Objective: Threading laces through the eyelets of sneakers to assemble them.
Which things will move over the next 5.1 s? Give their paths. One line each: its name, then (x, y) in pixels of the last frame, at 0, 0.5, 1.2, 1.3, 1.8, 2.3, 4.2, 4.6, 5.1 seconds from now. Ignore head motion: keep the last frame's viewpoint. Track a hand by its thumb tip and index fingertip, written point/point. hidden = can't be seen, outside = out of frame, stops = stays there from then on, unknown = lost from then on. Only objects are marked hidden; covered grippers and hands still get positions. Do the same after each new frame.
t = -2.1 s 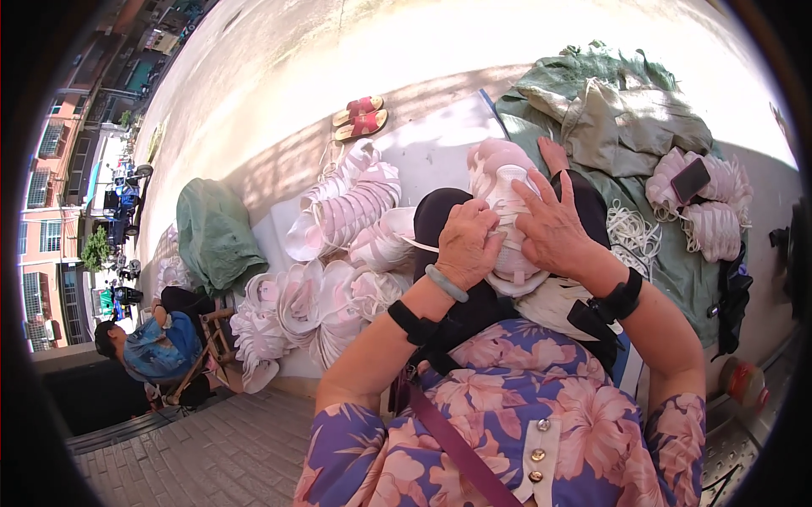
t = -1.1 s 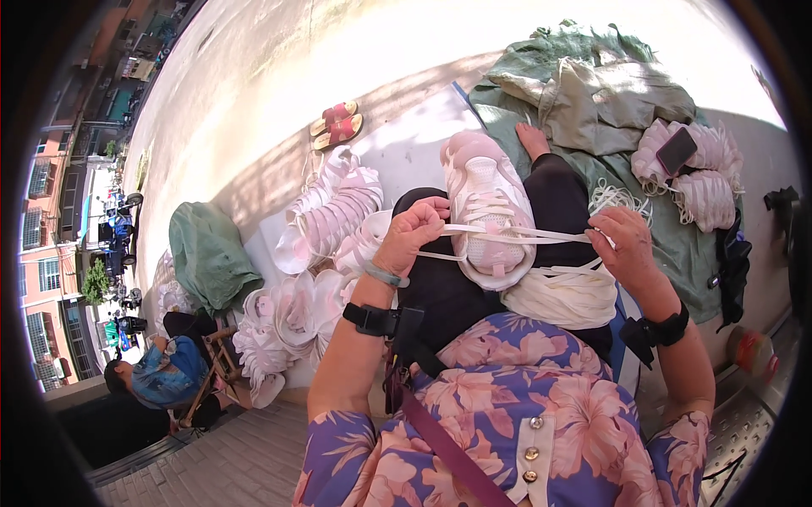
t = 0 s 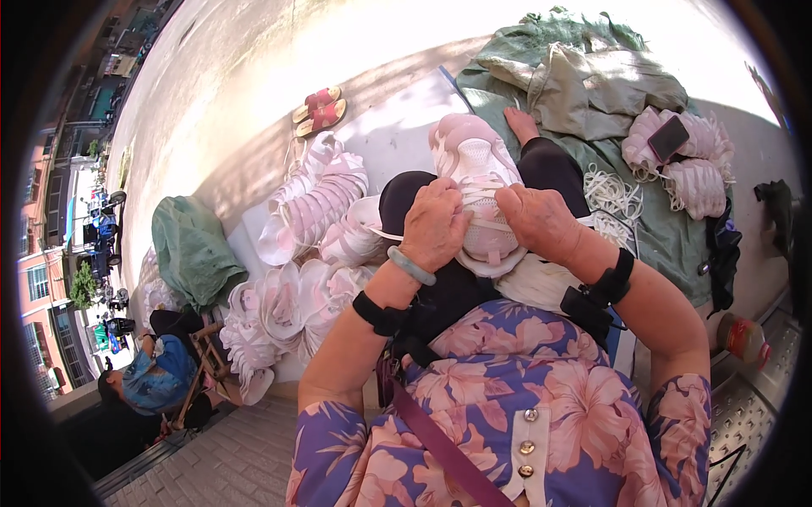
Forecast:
left hand: (468, 216)/(455, 212) (465, 212)/(454, 209) (470, 216)/(457, 213) (473, 222)/(459, 218) (496, 218)/(493, 210) (490, 211)/(487, 212) (443, 201)/(441, 187) (435, 207)/(434, 192) (444, 213)/(443, 217)
right hand: (509, 212)/(508, 202) (510, 213)/(502, 210) (499, 217)/(503, 214) (501, 215)/(502, 212) (512, 219)/(512, 205) (510, 225)/(507, 216) (530, 241)/(503, 215) (537, 228)/(521, 211) (548, 210)/(541, 205)

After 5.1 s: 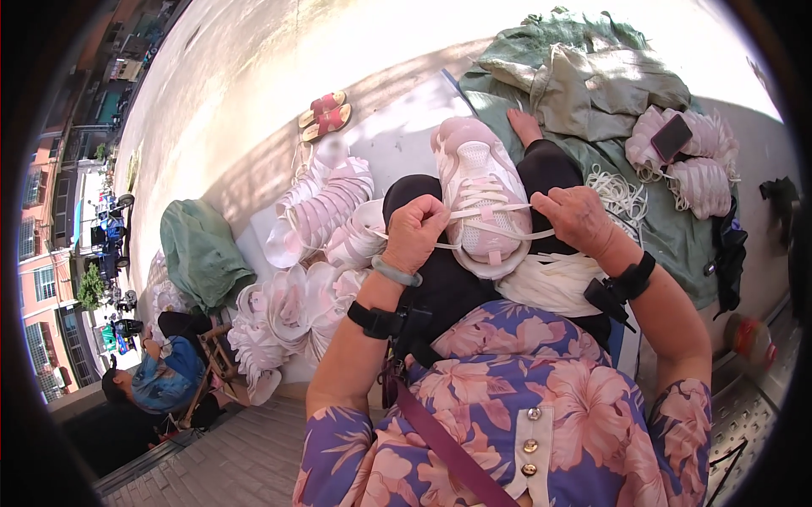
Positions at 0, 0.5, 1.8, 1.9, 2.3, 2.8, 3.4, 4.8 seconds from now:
white shoelace: (486, 209) (486, 208) (503, 201) (503, 201) (502, 202) stops
left hand: (447, 214)/(446, 218) (436, 212)/(432, 220) (498, 226)/(499, 217) (499, 226)/(499, 216) (499, 223)/(501, 215) (498, 224)/(500, 214) (499, 224)/(501, 211) (476, 226)/(473, 215)
right hand: (549, 210)/(543, 206) (643, 192)/(640, 183) (523, 205)/(523, 212) (522, 205)/(523, 210) (517, 204)/(516, 211) (515, 205)/(514, 212) (520, 209)/(520, 199) (534, 215)/(534, 205)

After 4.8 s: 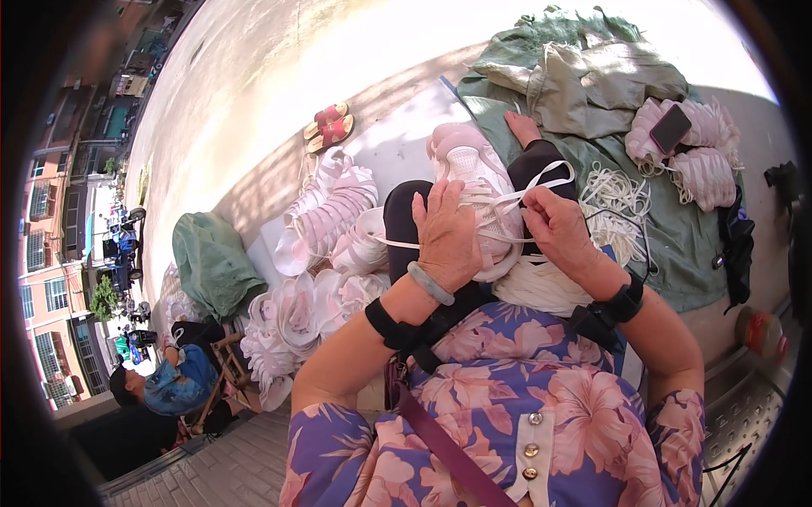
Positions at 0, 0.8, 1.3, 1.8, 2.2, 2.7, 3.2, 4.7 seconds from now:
white shoelace: (488, 203) (473, 213) (473, 216) (474, 215) (473, 215) (472, 217) (475, 215) (482, 215)
left hand: (470, 230)/(467, 219) (333, 294)/(329, 292) outside unknown
right hand: (527, 215)/(527, 205) (521, 195)/(514, 182) (523, 209)/(515, 210) (523, 205)/(517, 207) (515, 215)/(510, 206) (520, 199)/(519, 210) (515, 222)/(525, 217) (535, 222)/(530, 199)

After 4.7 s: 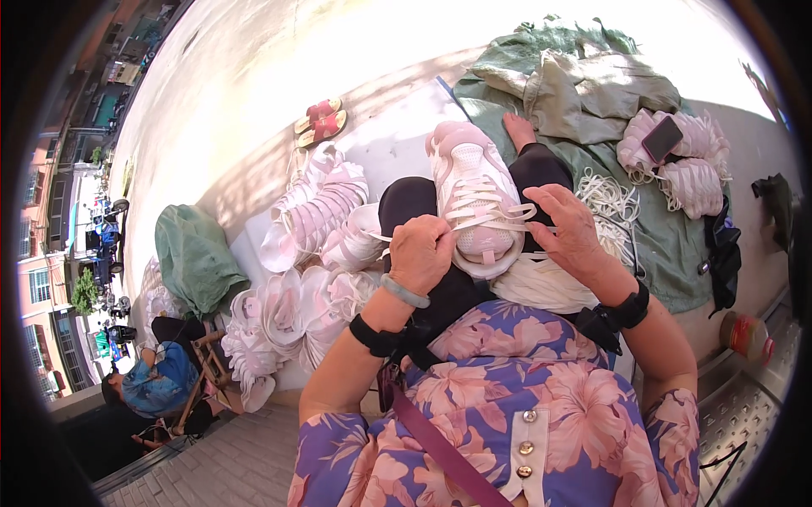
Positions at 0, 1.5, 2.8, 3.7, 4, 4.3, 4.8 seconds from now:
left hand: (455, 236)/(443, 236) (350, 286)/(347, 287) (426, 217)/(425, 221) (449, 220)/(448, 221) (447, 214)/(447, 215) (450, 216)/(449, 216) (453, 212)/(452, 208)
right hand: (536, 222)/(533, 198) (633, 234)/(635, 235) (542, 207)/(541, 211) (537, 220)/(538, 211) (533, 213)/(531, 205) (525, 213)/(525, 203) (512, 240)/(517, 237)

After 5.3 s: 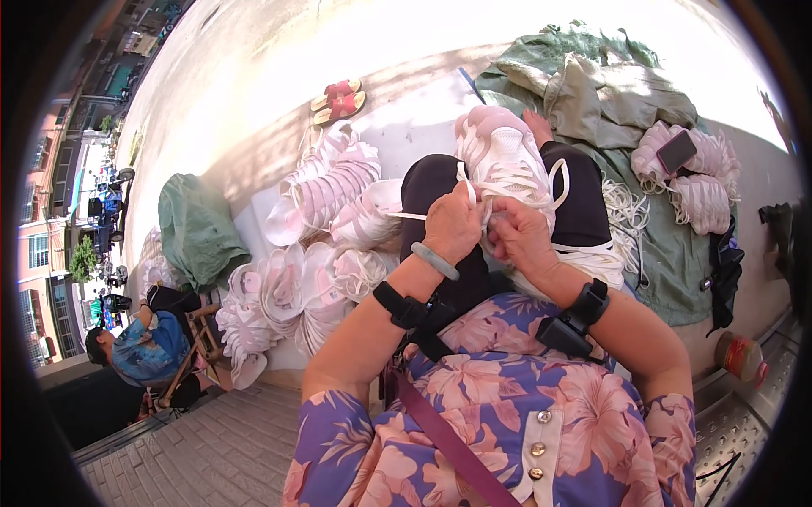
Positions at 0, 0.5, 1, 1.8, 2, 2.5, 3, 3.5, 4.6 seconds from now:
white shoelace: (510, 190) (509, 190) (508, 187) (505, 200) (506, 202) (497, 194) (492, 187) (504, 187) (507, 208)
left hand: (476, 199)/(473, 193) (470, 199)/(465, 193) (467, 197)/(465, 186) (448, 189)/(456, 186) (460, 207)/(467, 205) (511, 217)/(512, 210) (521, 218)/(524, 208) (537, 212)/(542, 217) (476, 241)/(467, 234)
right hand: (497, 225)/(485, 212) (493, 221)/(483, 213) (492, 220)/(482, 212) (561, 247)/(564, 256) (597, 248)/(599, 252) (540, 201)/(543, 209) (528, 205)/(535, 215) (551, 203)/(553, 206) (592, 162)/(595, 140)

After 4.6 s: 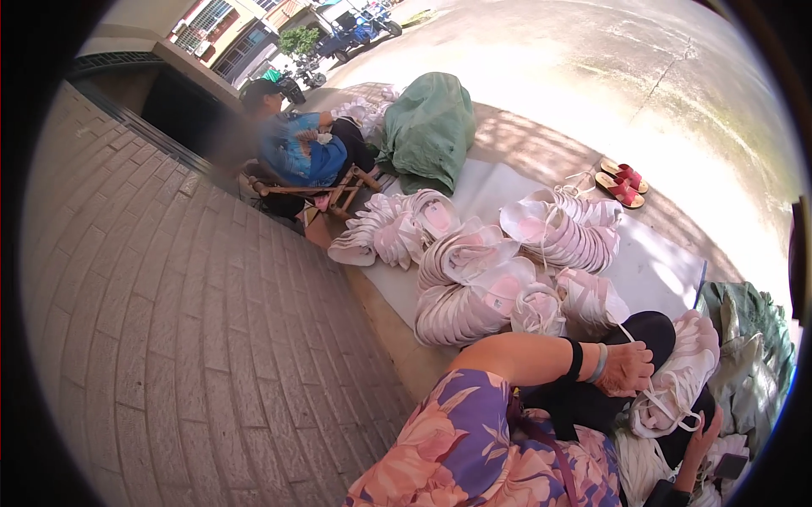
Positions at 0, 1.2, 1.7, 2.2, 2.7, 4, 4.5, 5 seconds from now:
right hand: (705, 418)/(719, 407) (699, 412)/(711, 396) (695, 412)/(701, 400) (688, 412)/(697, 397) (686, 421)/(696, 408) (678, 412)/(691, 399) stops

